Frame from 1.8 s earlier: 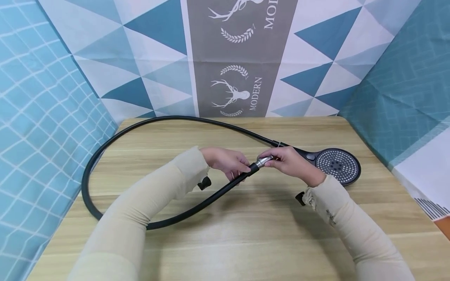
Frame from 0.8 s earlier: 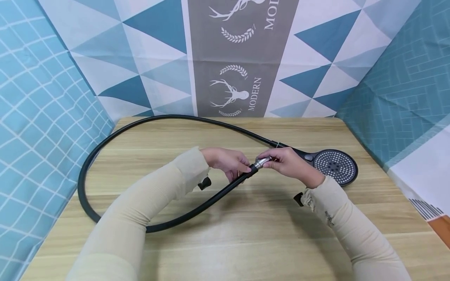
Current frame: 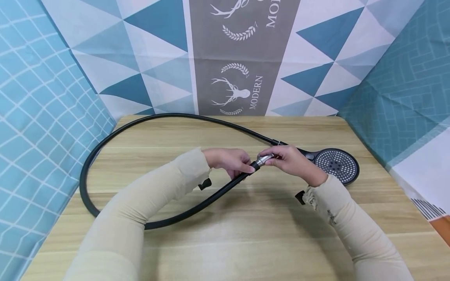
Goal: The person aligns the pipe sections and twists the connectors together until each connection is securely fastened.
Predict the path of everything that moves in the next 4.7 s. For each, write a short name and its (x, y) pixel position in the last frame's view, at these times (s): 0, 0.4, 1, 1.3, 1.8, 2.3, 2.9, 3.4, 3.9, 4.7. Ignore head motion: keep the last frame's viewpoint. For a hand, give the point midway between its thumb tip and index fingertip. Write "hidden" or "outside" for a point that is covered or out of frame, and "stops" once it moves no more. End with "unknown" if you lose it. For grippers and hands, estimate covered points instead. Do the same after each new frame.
black shower hose: (222, 191) (222, 192) (220, 192) (218, 194) (217, 195) (217, 196) (215, 200) (213, 194) stops
chrome elbow connector: (264, 159) (263, 161) (262, 161) (259, 162) (258, 163) (259, 163) (256, 167) (256, 161) stops
left hand: (248, 173) (247, 172) (243, 177) (240, 178) (238, 178) (239, 181) (235, 184) (235, 178) (235, 176) (238, 176)
right hand: (260, 160) (259, 162) (257, 162) (254, 163) (253, 164) (254, 164) (252, 168) (251, 162) stops

